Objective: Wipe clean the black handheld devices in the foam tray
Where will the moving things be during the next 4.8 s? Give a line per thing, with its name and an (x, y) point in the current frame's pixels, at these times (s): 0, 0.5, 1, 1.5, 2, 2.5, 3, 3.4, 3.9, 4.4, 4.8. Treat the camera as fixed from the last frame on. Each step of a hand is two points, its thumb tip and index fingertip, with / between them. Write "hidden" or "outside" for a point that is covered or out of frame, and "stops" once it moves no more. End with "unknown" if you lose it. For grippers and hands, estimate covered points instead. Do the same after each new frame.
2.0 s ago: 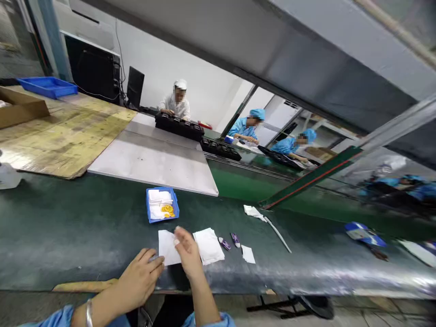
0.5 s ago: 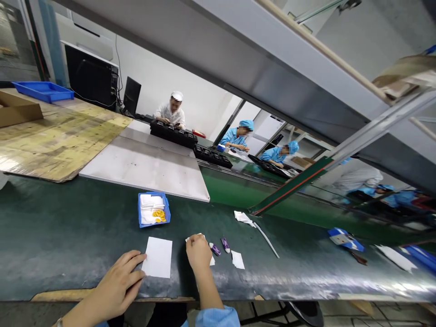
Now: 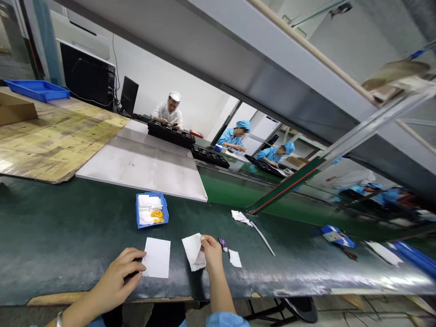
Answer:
white square wipe: (193, 248) (195, 251) (153, 274) (156, 260) (155, 259) (156, 258) (156, 259) (158, 260) (162, 240) (150, 261) (152, 256)
left hand: (138, 271)/(145, 272) (180, 254)/(179, 229) (155, 265)/(156, 247) (146, 246)/(155, 235) (144, 247)/(153, 237) (144, 247)/(152, 237) (147, 244)/(152, 235) (148, 245)/(155, 238) (146, 240)/(151, 246) (139, 262)/(142, 265) (142, 247)/(144, 248)
right hand: (201, 235)/(199, 240) (208, 245)/(205, 247) (173, 259)/(171, 264) (171, 244)/(170, 248) (171, 245)/(169, 247) (174, 243)/(172, 243) (174, 243)/(169, 243) (173, 245)/(168, 245) (180, 249)/(173, 247) (169, 268)/(166, 272) (170, 252)/(167, 254)

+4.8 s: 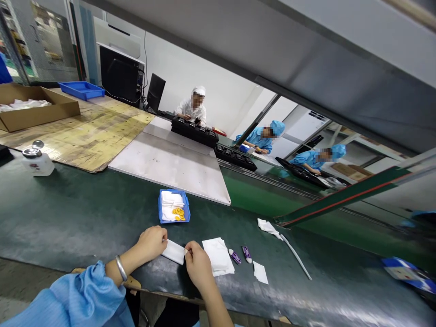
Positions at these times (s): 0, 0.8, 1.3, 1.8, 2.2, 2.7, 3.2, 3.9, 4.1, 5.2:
white square wipe: (174, 252) (174, 251) (178, 254) (175, 250) (170, 245) (174, 246) (174, 244) (181, 245) (191, 241) (186, 237)
left hand: (163, 241)/(165, 242) (163, 238)/(164, 240) (165, 253)/(176, 250) (166, 259)/(174, 256) (165, 259)/(174, 257) (167, 250)/(174, 252) (168, 244)/(175, 247) (180, 236)/(171, 240) (188, 239)/(185, 242) (185, 243)/(188, 247)
right hand: (190, 251)/(187, 252) (190, 251)/(186, 252) (190, 252)/(186, 253) (192, 250)/(188, 248) (176, 263)/(170, 257) (179, 259)/(176, 255) (181, 254)/(174, 247) (189, 245)/(187, 246) (194, 243)/(189, 241) (189, 247)/(186, 234)

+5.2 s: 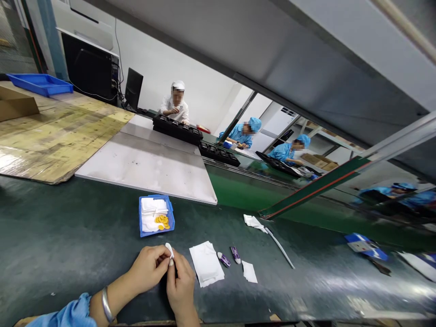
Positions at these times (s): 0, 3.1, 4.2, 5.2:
white square wipe: (169, 252) (103, 241) (97, 241) (97, 241)
white square wipe: (206, 263) (206, 263) (207, 267) (162, 292)
left hand: (168, 259)/(172, 263) (101, 236)/(106, 233) (154, 281)/(160, 285) (149, 281)/(154, 271)
right hand: (173, 263)/(169, 247) (198, 284)/(194, 278) (212, 277)/(209, 280) (206, 289)/(202, 282)

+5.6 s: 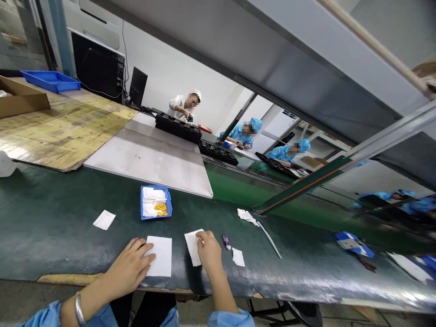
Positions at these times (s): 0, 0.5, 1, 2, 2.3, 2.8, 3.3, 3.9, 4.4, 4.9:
white square wipe: (194, 246) (196, 247) (194, 245) (146, 296) (147, 292) (150, 277) (156, 261) (157, 256) stops
left hand: (147, 261)/(157, 257) (146, 263)/(157, 257) (157, 258)/(164, 247) (166, 276)/(164, 279) (159, 280)/(163, 278) (150, 268)/(155, 258) (150, 242)/(156, 236) (149, 240)/(155, 233) stops
right hand: (202, 239)/(196, 236) (200, 235)/(193, 236) (206, 240)/(200, 239) (167, 279)/(166, 265) (162, 279)/(161, 276) (167, 271)/(167, 273) (170, 245)/(171, 251) (171, 241)/(172, 248) (171, 239)/(172, 245) (173, 237)/(174, 240)

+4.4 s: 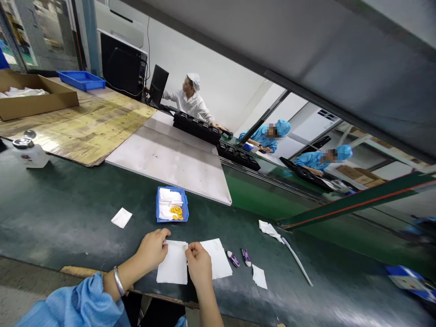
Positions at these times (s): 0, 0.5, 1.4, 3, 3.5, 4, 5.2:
white square wipe: (173, 263) (174, 262) (174, 261) (187, 226) (167, 263) (166, 265) (163, 264)
right hand: (186, 245)/(186, 252) (188, 244)/(188, 247) (188, 244)/(187, 244) (202, 241)/(202, 233) (183, 289)/(177, 287) (182, 287)/(175, 288) (156, 280)/(147, 274)

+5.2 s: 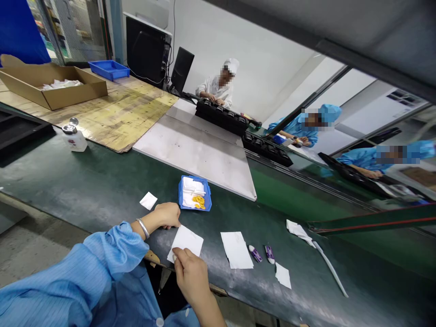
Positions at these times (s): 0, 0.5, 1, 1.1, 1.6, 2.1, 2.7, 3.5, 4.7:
left hand: (182, 224)/(174, 225) (180, 224)/(174, 225) (181, 224)/(174, 225) (182, 223)/(174, 225) (183, 225)/(174, 225) (184, 224)/(174, 225) (184, 224)/(175, 225) (170, 266)/(177, 264) (182, 235)/(185, 236)
right hand: (180, 258)/(172, 252) (179, 262)/(170, 257) (180, 264)/(172, 260) (189, 259)/(182, 254) (206, 236)/(210, 236) (205, 236)/(209, 236) (205, 236)/(208, 235) (196, 278)/(194, 264) (204, 251)/(203, 255)

